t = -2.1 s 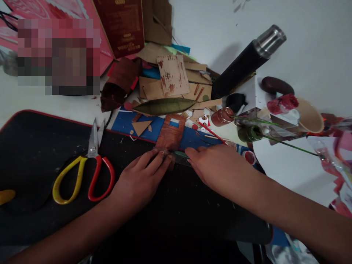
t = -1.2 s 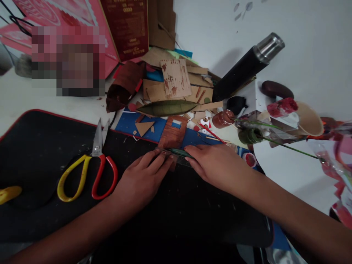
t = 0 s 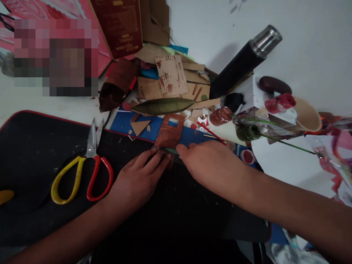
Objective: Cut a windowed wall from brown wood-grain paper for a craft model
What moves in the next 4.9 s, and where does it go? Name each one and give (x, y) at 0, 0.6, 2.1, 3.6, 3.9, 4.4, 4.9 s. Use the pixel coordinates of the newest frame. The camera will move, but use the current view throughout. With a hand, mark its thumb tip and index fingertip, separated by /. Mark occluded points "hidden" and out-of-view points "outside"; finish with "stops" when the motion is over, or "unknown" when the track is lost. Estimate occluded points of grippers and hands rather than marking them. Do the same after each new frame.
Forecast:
right hand: (193, 156)/(185, 155) (196, 156)/(191, 157) (188, 159)/(189, 157) (190, 155)/(184, 154) (190, 155)/(184, 154) (194, 154)/(186, 154) (197, 156)/(193, 156)

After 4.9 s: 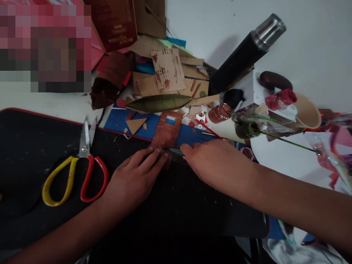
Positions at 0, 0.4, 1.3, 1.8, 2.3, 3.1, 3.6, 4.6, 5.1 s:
dark green craft knife: (178, 153) (180, 153) (181, 154) (182, 154) (189, 156) (190, 158) (186, 157) stops
left hand: (155, 168)/(167, 155) (153, 168)/(166, 156) (153, 168)/(166, 155) (154, 168)/(167, 156) (154, 169)/(166, 160) (155, 171)/(166, 164) stops
right hand: (195, 155)/(190, 155) (193, 156)/(192, 156) (195, 158)/(192, 156) (195, 160)/(192, 158) (192, 162)/(190, 155) (189, 168)/(186, 154) (191, 164)/(186, 152) (192, 162)/(192, 158) (192, 161)/(191, 157)

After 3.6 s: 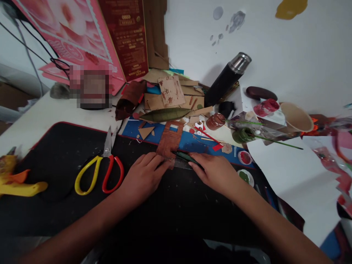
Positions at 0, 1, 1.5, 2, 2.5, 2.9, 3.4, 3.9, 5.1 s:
dark green craft knife: (188, 158) (187, 157) (186, 156) (186, 156) (183, 154) stops
right hand: (192, 163)/(188, 154) (192, 161)/(192, 159) (192, 160)/(192, 158) (191, 160)/(192, 159) (193, 157)/(191, 157) (191, 156)/(191, 156) (190, 157)/(192, 157) (186, 155)/(189, 155) (191, 155)/(190, 156)

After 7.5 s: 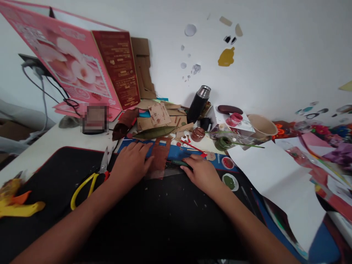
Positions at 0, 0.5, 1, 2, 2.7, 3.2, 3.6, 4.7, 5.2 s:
brown wood-grain paper strip with window cutouts: (159, 157) (160, 156) (151, 135) (156, 133) (166, 135) (163, 137) stops
dark green craft knife: (180, 164) (180, 164) (182, 162) (200, 163) stops
left hand: (152, 155)/(152, 144) (159, 157)/(154, 137) (155, 140)/(154, 134) (155, 135)/(158, 131) (164, 148)/(165, 143) (165, 149)/(164, 146) (163, 151)/(162, 149) (165, 150)/(164, 147) (162, 151)/(161, 148)
right hand: (183, 165)/(182, 162) (182, 169)/(182, 165) (183, 166)/(182, 159) (164, 143)/(164, 148) (169, 142)/(170, 147) (165, 145)/(167, 150) (165, 147)/(165, 151) (163, 148)/(166, 152) (162, 149)/(163, 153)

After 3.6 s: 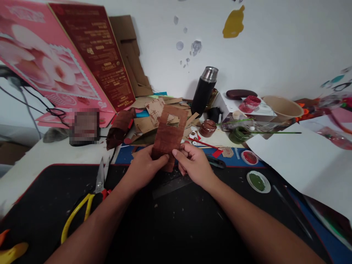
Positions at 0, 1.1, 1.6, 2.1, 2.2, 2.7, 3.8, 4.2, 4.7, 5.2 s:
brown wood-grain paper strip with window cutouts: (169, 139) (166, 139) (167, 138) (167, 140) (167, 139) (170, 137) (178, 129) (177, 138) (181, 137) (173, 129)
left hand: (171, 155)/(169, 153) (173, 154)/(171, 151) (169, 155)/(168, 152) (169, 153)/(168, 151) (170, 152)/(169, 150) (167, 145)/(170, 149) (173, 140)/(171, 142) (169, 145)/(167, 145) (172, 153)/(168, 153) (155, 136)/(153, 137)
right hand: (172, 150)/(174, 155) (171, 152)/(174, 156) (169, 154)/(170, 158) (170, 152)/(174, 157) (171, 152)/(174, 155) (174, 148)/(178, 154) (181, 143)/(183, 149) (185, 140)/(185, 149) (197, 132)/(198, 144) (202, 130)/(198, 146)

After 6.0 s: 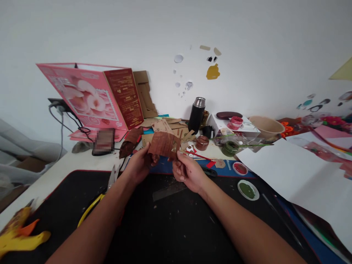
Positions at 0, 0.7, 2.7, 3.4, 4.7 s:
brown wood-grain paper strip with window cutouts: (164, 144) (162, 148) (162, 146) (157, 152) (161, 161)
left hand: (154, 142)/(153, 150) (161, 154)/(161, 157) (154, 143)/(148, 137) (154, 148)/(144, 130) (159, 152)/(155, 139)
right hand: (178, 150)/(180, 165) (173, 154)/(173, 170) (174, 153)/(176, 163) (180, 148)/(177, 159) (183, 159)/(182, 164)

